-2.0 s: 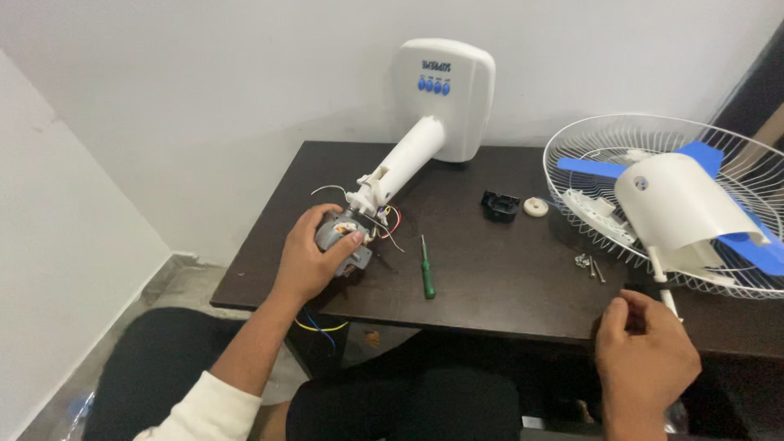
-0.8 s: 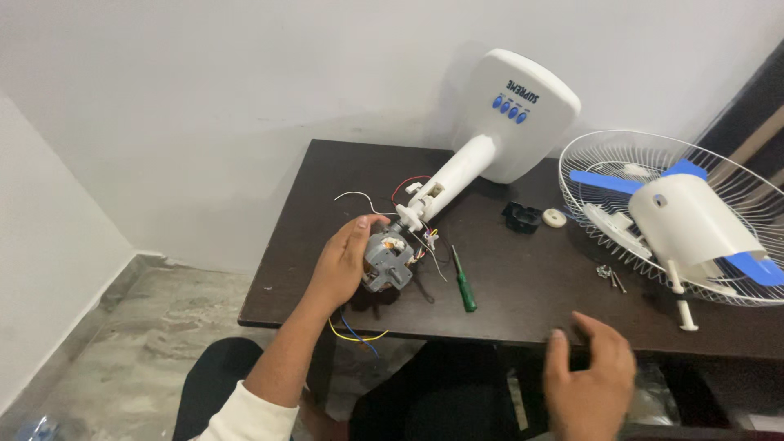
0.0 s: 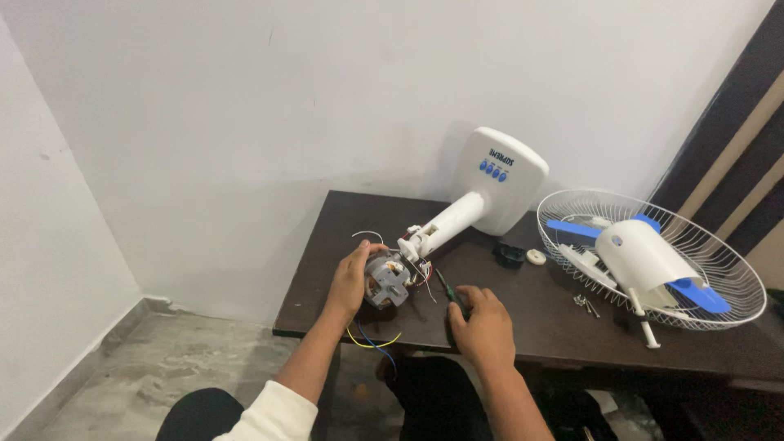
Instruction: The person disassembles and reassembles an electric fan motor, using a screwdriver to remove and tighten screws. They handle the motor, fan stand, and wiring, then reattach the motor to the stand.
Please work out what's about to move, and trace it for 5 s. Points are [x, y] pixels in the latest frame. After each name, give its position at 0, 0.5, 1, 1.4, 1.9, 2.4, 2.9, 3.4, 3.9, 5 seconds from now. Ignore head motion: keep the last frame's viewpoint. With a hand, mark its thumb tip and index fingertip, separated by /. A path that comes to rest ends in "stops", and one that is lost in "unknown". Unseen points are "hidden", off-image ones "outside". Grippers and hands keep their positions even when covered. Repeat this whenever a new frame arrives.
white fan stand with grey motor: [443, 225] [446, 223] [435, 217] [408, 208] [408, 203] [424, 210] stops
left hand: [363, 244]/[387, 254] [372, 265]/[386, 252] [393, 273]/[380, 273] [400, 273]/[385, 268] [402, 285]/[385, 248] [406, 300]/[388, 266] [409, 307]/[391, 264] [395, 315]/[390, 265] [397, 318]/[388, 268] [370, 272]/[368, 258]
right hand: [451, 305]/[459, 289] [460, 295]/[471, 277] [445, 300]/[471, 266] [390, 291]/[416, 242] [409, 273]/[423, 245] [419, 269]/[427, 256] [420, 269]/[434, 263] [395, 317]/[421, 254] [402, 314]/[421, 258] [415, 289]/[433, 249]

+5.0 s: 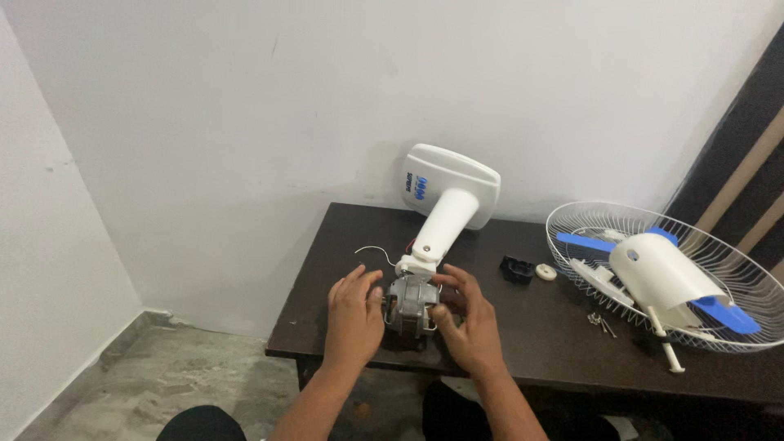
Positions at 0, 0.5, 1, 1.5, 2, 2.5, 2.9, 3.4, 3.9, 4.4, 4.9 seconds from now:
white fan stand with grey motor: [440, 228] [443, 225] [445, 231] [429, 223] [392, 221] [393, 222] [410, 217] [416, 216] [403, 217] [380, 208] [380, 204]
green-handled screwdriver: hidden [468, 302] [468, 299] [464, 298] [472, 285] [470, 286] [440, 288] [436, 290] [426, 286] [397, 257] [429, 276]
left hand: [380, 288]/[378, 274] [440, 300]/[396, 250] [413, 292]/[392, 249] [424, 298]/[388, 251] [454, 326]/[393, 253] [436, 315]/[382, 251] [417, 306]/[386, 250] [407, 313]/[387, 255] [422, 303]/[393, 253] [406, 264]/[417, 249] [392, 229]/[400, 262]
right hand: [426, 309]/[446, 268] [479, 296]/[479, 288] [469, 311]/[466, 289] [465, 314]/[459, 293] [483, 293]/[477, 278] [447, 286]/[449, 286] [427, 290]/[420, 274] [437, 296]/[435, 279] [425, 292]/[426, 277] [409, 258]/[396, 244] [441, 275]/[436, 277]

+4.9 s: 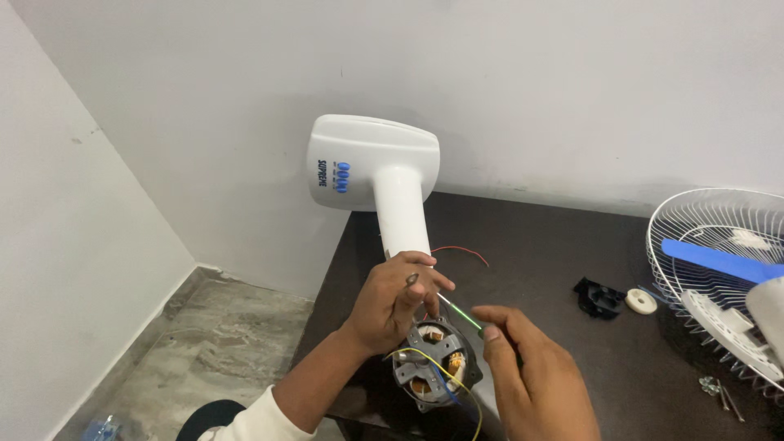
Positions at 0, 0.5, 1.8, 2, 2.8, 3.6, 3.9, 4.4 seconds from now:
white fan stand with grey motor: [403, 229] [444, 243] [363, 316] [322, 335] [343, 285] [395, 285] [514, 295] [546, 294]
green-handled screwdriver: [473, 322] [507, 385] [469, 421] [469, 404] [467, 410] [488, 418] outside [542, 440]
left hand: [416, 283]/[432, 310] [479, 320]/[495, 334] [418, 419]/[433, 389] [411, 394]/[443, 357] [405, 358]/[401, 332] [444, 373]/[465, 368] [489, 377]/[516, 378] [512, 377]/[520, 360]
right hand: [490, 330]/[484, 322] [496, 378]/[503, 357] [466, 433]/[482, 419] [467, 415]/[481, 403] [457, 413]/[470, 403] [501, 425]/[502, 437] outside outside

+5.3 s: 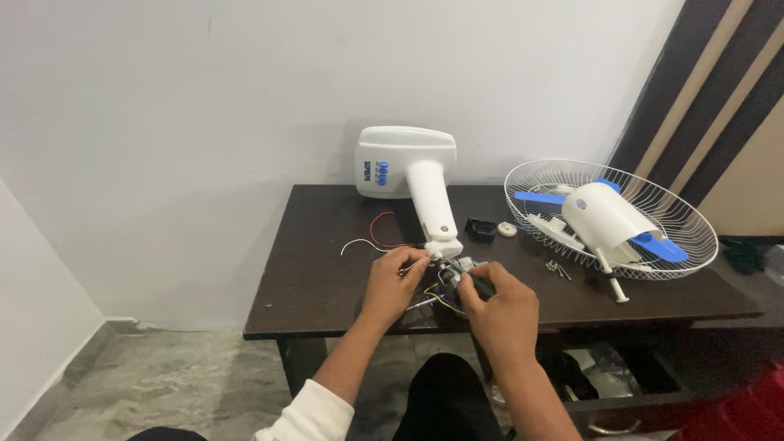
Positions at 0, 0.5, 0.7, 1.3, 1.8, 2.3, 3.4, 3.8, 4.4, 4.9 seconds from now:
white fan stand with grey motor: [432, 209] [442, 204] [440, 204] [438, 205] [428, 199] [420, 198] [427, 201] stops
green-handled screwdriver: [474, 281] [468, 289] [463, 284] [462, 287] [464, 287] [456, 288] stops
left hand: [427, 258]/[427, 254] [430, 262]/[433, 250] [429, 260]/[432, 252] [428, 271]/[428, 269] [419, 288]/[424, 280] [420, 289]/[422, 279] [416, 287]/[427, 270] [416, 288]/[426, 278] [414, 289]/[428, 271] [414, 289]/[424, 276]
right hand: [466, 276]/[475, 272] [457, 278]/[465, 280] [456, 277]/[466, 282] [456, 280]/[466, 292] [459, 285]/[469, 288] [447, 288]/[459, 286] [447, 293]/[460, 287] [453, 288]/[457, 291] [448, 292]/[455, 293] [445, 295]/[454, 296]

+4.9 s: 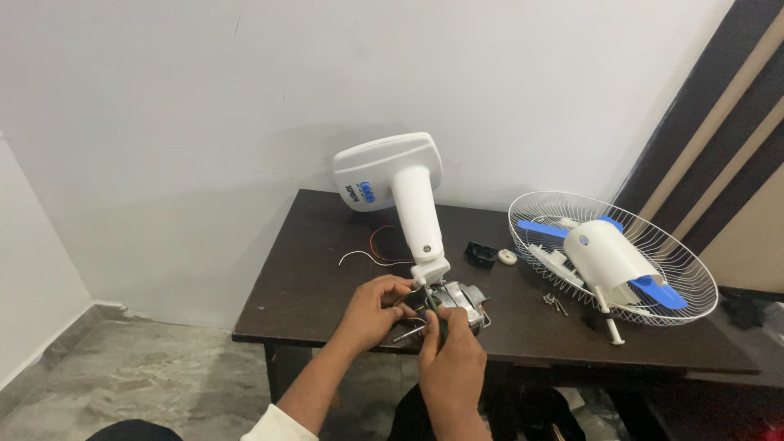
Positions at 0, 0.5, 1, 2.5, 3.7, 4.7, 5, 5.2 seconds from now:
white fan stand with grey motor: [420, 224] [420, 225] [421, 227] [419, 224] [450, 199] [472, 207] [477, 169] [484, 178]
green-handled screwdriver: [436, 312] [433, 308] [429, 312] [440, 317] [498, 271] [526, 314] [533, 324] [519, 308]
left hand: [400, 309]/[411, 297] [401, 309]/[414, 297] [401, 309]/[411, 296] [403, 307]/[410, 298] [434, 276]/[459, 231] [482, 184]/[479, 234] [503, 180]/[486, 229] [521, 202]/[489, 238]
right hand: [430, 317]/[439, 319] [428, 316]/[438, 310] [423, 324]/[434, 320] [433, 313]/[440, 304] [441, 292]/[490, 260] [462, 317]/[475, 298] [521, 326]/[527, 305] [520, 318]/[526, 297]

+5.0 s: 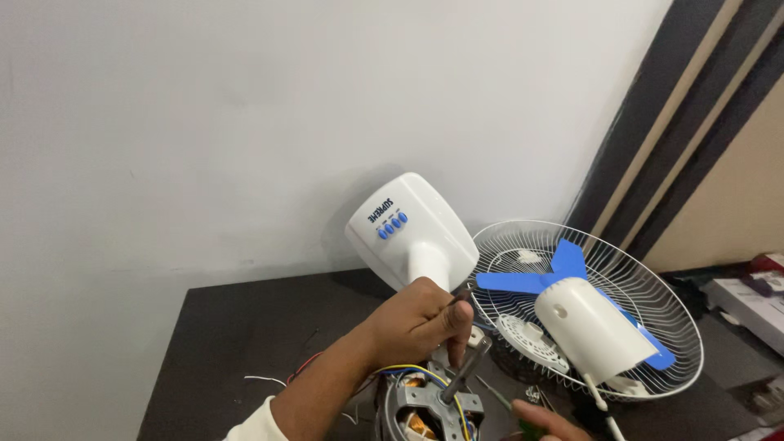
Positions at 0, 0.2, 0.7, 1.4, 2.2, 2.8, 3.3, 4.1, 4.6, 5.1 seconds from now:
white fan stand with grey motor: [428, 273] [440, 284] [394, 277] [382, 291] [379, 292] [382, 297] [382, 293] [388, 284] [399, 290] [401, 294]
green-handled screwdriver: [521, 420] [502, 399] [452, 392] [468, 426] [468, 422] [488, 436] [485, 430] [465, 409] [462, 421] [462, 440]
left hand: [471, 308]/[453, 359] [502, 340]/[459, 373] [422, 293]/[412, 354] [443, 326]/[415, 382] [452, 327]/[418, 370] [458, 325]/[423, 379] [453, 320]/[425, 370] [437, 299]/[419, 348] [452, 315]/[428, 361] [452, 322]/[431, 372]
right hand: [508, 427]/[509, 391] [505, 415]/[507, 382] [479, 423]/[474, 391] outside/[486, 428] outside/[498, 416] outside/[523, 434] outside/[523, 436] [468, 424]/[495, 414] [483, 436]/[484, 419] outside/[471, 432]

